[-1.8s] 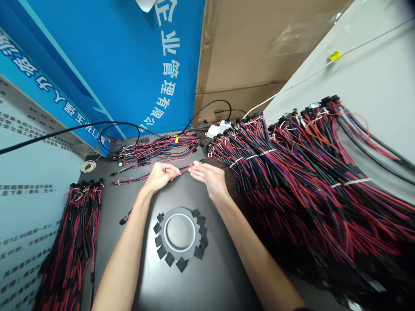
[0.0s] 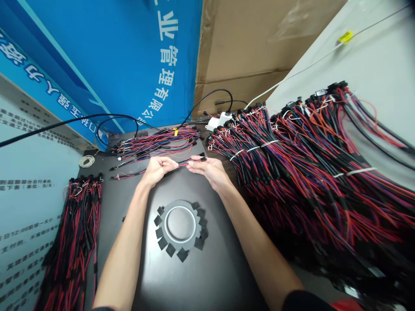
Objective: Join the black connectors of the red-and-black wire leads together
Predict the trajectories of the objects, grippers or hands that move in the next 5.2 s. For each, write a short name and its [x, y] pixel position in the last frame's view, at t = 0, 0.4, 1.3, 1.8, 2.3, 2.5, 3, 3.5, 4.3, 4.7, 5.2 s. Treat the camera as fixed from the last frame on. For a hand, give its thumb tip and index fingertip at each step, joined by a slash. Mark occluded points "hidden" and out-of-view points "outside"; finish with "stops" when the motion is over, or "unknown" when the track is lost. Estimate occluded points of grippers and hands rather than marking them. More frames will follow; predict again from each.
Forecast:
right hand: [188, 165]/[191, 158] [188, 168]/[191, 160] [193, 164]/[204, 153] [201, 159]/[207, 158] [203, 156]/[194, 155] [206, 159]/[197, 159] [214, 162]/[206, 155] [208, 164]/[203, 160] stops

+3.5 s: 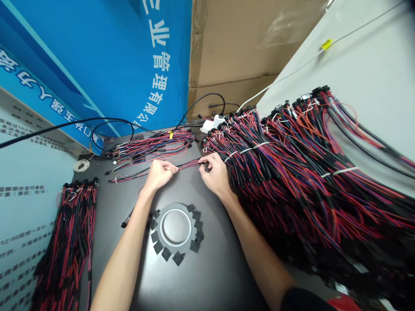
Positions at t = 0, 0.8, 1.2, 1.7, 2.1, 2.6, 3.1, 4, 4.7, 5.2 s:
red-and-black wire lead bunch with black connectors: [171, 170] [171, 171] [170, 171] [171, 170] [170, 170] [170, 171] [170, 170] [180, 182] [173, 172] [172, 173]
small black tape piece: [191, 207] [191, 207] [191, 207] [191, 207] [190, 208] [191, 210] hidden hidden [183, 170] [183, 171]
left hand: [176, 171]/[178, 173] [176, 171]/[178, 173] [177, 170]/[177, 172] [177, 171]/[177, 173] [177, 171]/[177, 173] [177, 171]/[178, 173] [176, 171]/[177, 173] [188, 176]/[188, 178] [179, 172]/[182, 174] [181, 173]/[180, 177]
right hand: [204, 167]/[198, 163] [204, 165]/[198, 164] [204, 165]/[198, 163] [205, 165]/[199, 163] [190, 210]/[192, 209] [192, 208]/[188, 213] [190, 209]/[186, 205] [197, 217]/[188, 224] [190, 169]/[187, 164] [185, 172]/[183, 169]

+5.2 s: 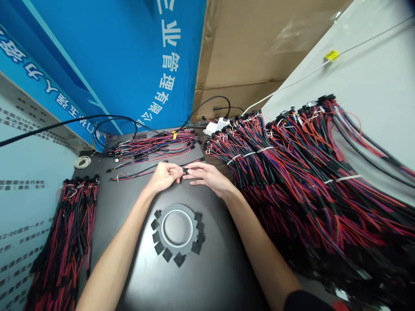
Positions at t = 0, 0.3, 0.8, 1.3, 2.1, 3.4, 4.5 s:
small black tape piece: [185, 171] [185, 171] [189, 174] [193, 182] [184, 166] [184, 167] [184, 170]
right hand: [188, 172]/[185, 169] [185, 171]/[185, 171] [190, 174]/[190, 173] [194, 182]/[194, 182] [184, 166]/[188, 158] [196, 157]/[193, 157] [190, 165]/[194, 174]

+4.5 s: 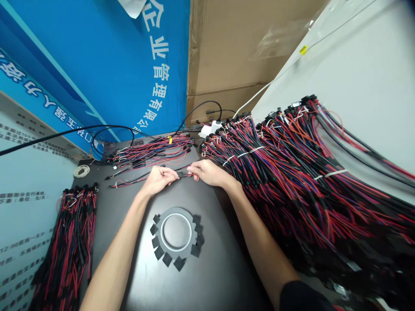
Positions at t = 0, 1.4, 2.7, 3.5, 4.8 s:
left hand: [176, 179]/[178, 180] [175, 175]/[177, 177] [176, 177]/[177, 179] [176, 176]/[178, 177] [183, 174]/[177, 177]
right hand: [186, 169]/[191, 178] [193, 169]/[190, 171] [184, 174]/[184, 176] [185, 173]/[182, 174] [182, 173]/[181, 174]

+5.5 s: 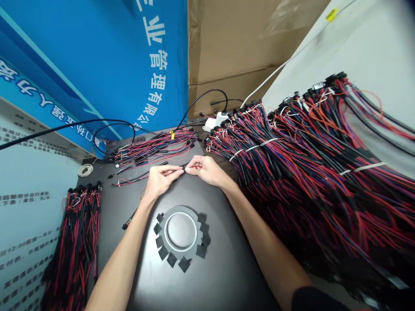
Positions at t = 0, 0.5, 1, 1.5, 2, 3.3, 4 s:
left hand: [184, 172]/[182, 170] [181, 172]/[182, 173] [180, 175]/[179, 180] [181, 174]/[178, 180] [183, 178]/[178, 179] [183, 174]/[182, 173] [183, 173]/[181, 173]
right hand: [186, 170]/[185, 170] [185, 170]/[184, 171] [183, 172]/[180, 174] [181, 173]/[179, 176] [185, 173]/[185, 178] [185, 170]/[185, 176] [185, 172]/[182, 175]

